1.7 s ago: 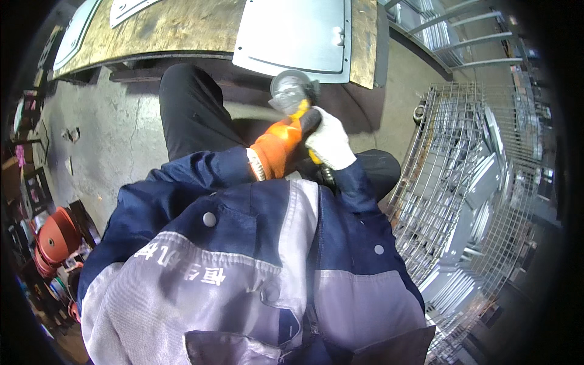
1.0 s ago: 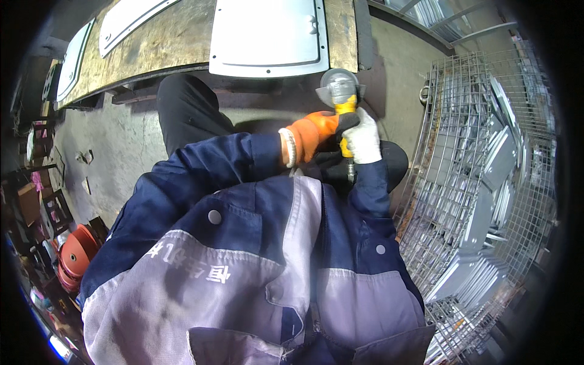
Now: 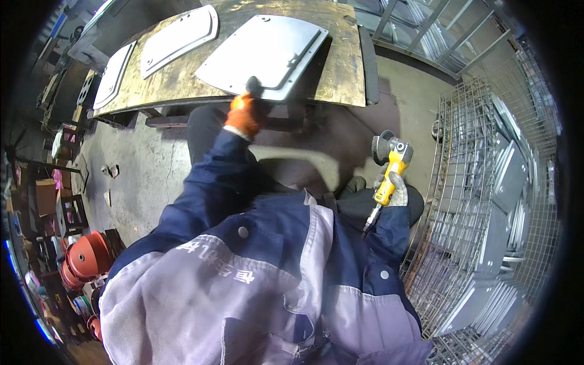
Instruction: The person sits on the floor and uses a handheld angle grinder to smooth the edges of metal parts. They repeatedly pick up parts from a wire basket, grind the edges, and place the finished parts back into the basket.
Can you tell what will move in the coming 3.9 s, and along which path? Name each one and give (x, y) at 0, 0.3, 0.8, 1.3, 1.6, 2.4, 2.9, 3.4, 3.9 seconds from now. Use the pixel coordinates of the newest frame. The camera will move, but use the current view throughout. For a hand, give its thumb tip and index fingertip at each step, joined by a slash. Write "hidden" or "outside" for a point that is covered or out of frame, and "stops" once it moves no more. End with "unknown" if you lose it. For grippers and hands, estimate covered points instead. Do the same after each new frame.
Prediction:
yellow angle grinder: (394, 168) (393, 166) (348, 174) (264, 123) (247, 116) (307, 118) (308, 112) (375, 124) (245, 135)
silver metal cover plate: (263, 55) (283, 73) (279, 77) stops
left hand: (270, 105)/(264, 95) (231, 100)/(236, 93) (212, 77)/(202, 73) (256, 145)/(272, 147) (247, 130)/(265, 137) (315, 139)/(328, 130) (315, 108)/(331, 121) (380, 122)/(386, 134) (257, 149)/(265, 141)
right hand: (392, 176)/(387, 164) (393, 176)/(386, 161) (348, 188)/(339, 173) (265, 138)/(267, 130) (250, 130)/(249, 120) (308, 137)/(315, 117) (315, 132)/(316, 116) (372, 140)/(373, 128) (250, 149)/(252, 135)

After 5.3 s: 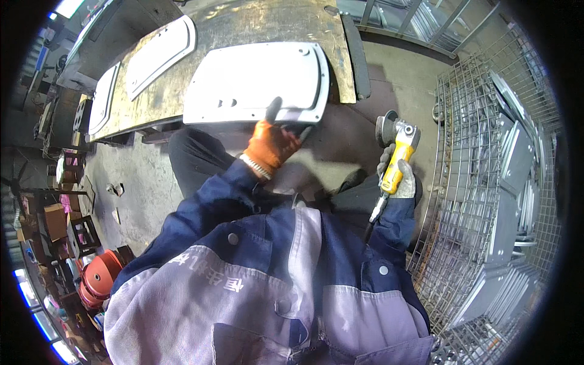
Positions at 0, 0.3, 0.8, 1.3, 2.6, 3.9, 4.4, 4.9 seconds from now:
yellow angle grinder: (399, 155) (399, 158) (386, 161) (266, 159) (220, 164) (391, 145) (391, 144) (399, 151)
silver metal cover plate: (258, 82) (243, 89) (243, 85) (217, 101) (217, 101) (231, 88) (206, 94) (263, 81)
left hand: (277, 99)/(305, 108) (230, 114)/(247, 126) (206, 116)/(205, 113) (237, 176)/(253, 176) (231, 187)/(227, 167) (244, 122)/(262, 120) (209, 145)/(204, 128) (214, 128)/(209, 105)
right hand: (402, 162)/(393, 144) (400, 164)/(393, 149) (388, 167)/(376, 154) (263, 177)/(266, 164) (233, 175)/(230, 167) (392, 149)/(383, 138) (391, 148)/(383, 137) (400, 157)/(393, 144)

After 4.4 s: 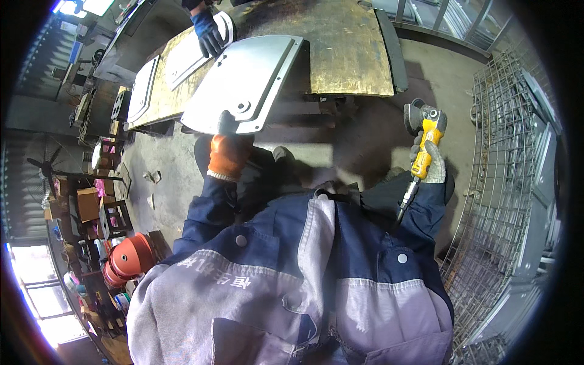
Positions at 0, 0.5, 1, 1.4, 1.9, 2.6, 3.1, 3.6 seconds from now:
yellow angle grinder: (428, 140) (435, 146) (431, 158) (328, 137) (290, 132) (390, 122) (280, 146) (295, 146)
silver metal cover plate: (245, 82) (301, 72) (309, 76) stops
left hand: (248, 132)/(243, 115) (253, 117)/(248, 94) (224, 82)/(219, 77) (294, 166)/(308, 159) (288, 149)/(301, 147) (392, 132)/(399, 137) (298, 171)/(301, 156) (300, 153)/(314, 153)
right hand: (428, 143)/(420, 133) (436, 152)/(429, 139) (431, 165)/(423, 150) (322, 154)/(329, 145) (296, 147)/(293, 134) (389, 135)/(390, 125) (289, 165)/(289, 148) (300, 161)/(303, 143)

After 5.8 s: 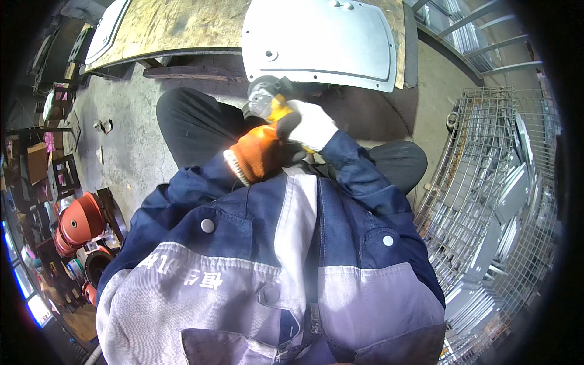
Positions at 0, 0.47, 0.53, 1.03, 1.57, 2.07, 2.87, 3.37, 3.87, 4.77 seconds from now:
yellow angle grinder: (279, 111) (386, 121) (396, 122) (375, 112) (292, 97) (428, 141) (445, 167) (441, 175) (444, 176) (426, 172)
silver metal cover plate: (319, 40) (319, 40) (319, 40) (319, 40) (319, 40) (319, 40) outside outside stops
left hand: (306, 157)/(312, 128) (368, 157)/(383, 135) (384, 156)/(392, 136) (368, 143)/(386, 124) (300, 144)/(302, 112) (323, 111)/(331, 100) (253, 20)/(249, 11) (344, 73)/(365, 54) (454, 111)/(454, 114) (503, 206)/(496, 207)
right hand: (283, 133)/(287, 112) (375, 135)/(380, 122) (385, 134)/(388, 123) (370, 128)/(370, 114) (290, 113)/(288, 101) (430, 151)/(421, 128) (447, 179)/(445, 158) (447, 181)/(446, 160) (450, 180)/(448, 161) (424, 171)/(420, 163)

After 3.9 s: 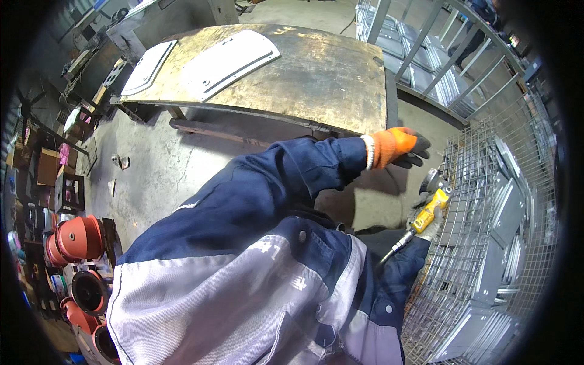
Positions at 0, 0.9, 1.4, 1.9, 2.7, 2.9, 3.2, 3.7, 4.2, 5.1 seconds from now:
yellow angle grinder: (431, 208) (416, 212) (419, 227) (422, 226) (426, 219) (429, 217) (424, 206) (404, 196) (403, 191) (294, 149)
silver metal cover plate: hidden (510, 217) (510, 217) (503, 207) (511, 226) (526, 199) (489, 100) (335, 87) (305, 87) (295, 99)
left hand: (423, 143)/(427, 147) (494, 217)/(488, 224) (508, 219)/(505, 210) (505, 176)/(506, 173) (518, 203)/(522, 205) (527, 170)/(530, 169) (466, 57)/(465, 57) (295, 102)/(289, 92) (267, 102)/(267, 95) (282, 158)/(303, 164)
right hand: (437, 209)/(433, 195) (413, 209)/(409, 205) (419, 221)/(416, 218) (421, 221)/(417, 219) (424, 213)/(422, 214) (428, 211)/(424, 212) (421, 204)/(417, 203) (400, 193)/(398, 191) (402, 188)/(397, 184) (291, 157)/(292, 152)

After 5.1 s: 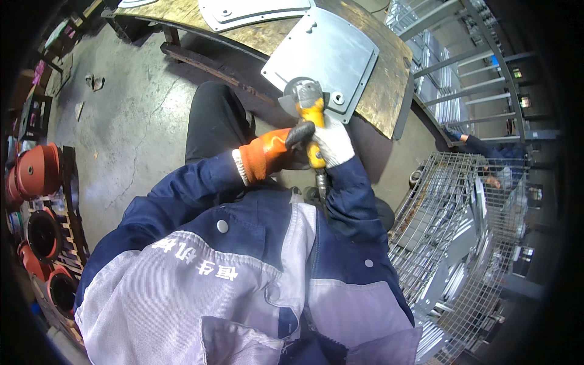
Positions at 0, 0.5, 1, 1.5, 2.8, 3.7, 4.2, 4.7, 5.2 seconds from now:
yellow angle grinder: (312, 119) (291, 102) (328, 132) (352, 145) (353, 155) (376, 188) (375, 194) (325, 145) (288, 115)
silver metal cover plate: (322, 62) (322, 62) (322, 62) (322, 62) (322, 62) (315, 74) (329, 83) stops
left hand: (303, 127)/(317, 138) (287, 106)/(301, 111) (330, 137)/(340, 143) (351, 150)/(351, 163) (342, 159)/(342, 161) (263, 96)/(264, 94) (273, 62)/(272, 71) (254, 97)/(267, 100) (279, 128)/(292, 133)
right hand: (305, 126)/(305, 120) (288, 104)/(285, 99) (324, 138)/(321, 130) (345, 146)/(344, 142) (353, 156)/(346, 154) (379, 190)/(374, 179) (379, 198)/(372, 184) (316, 153)/(317, 145) (281, 123)/(279, 117)

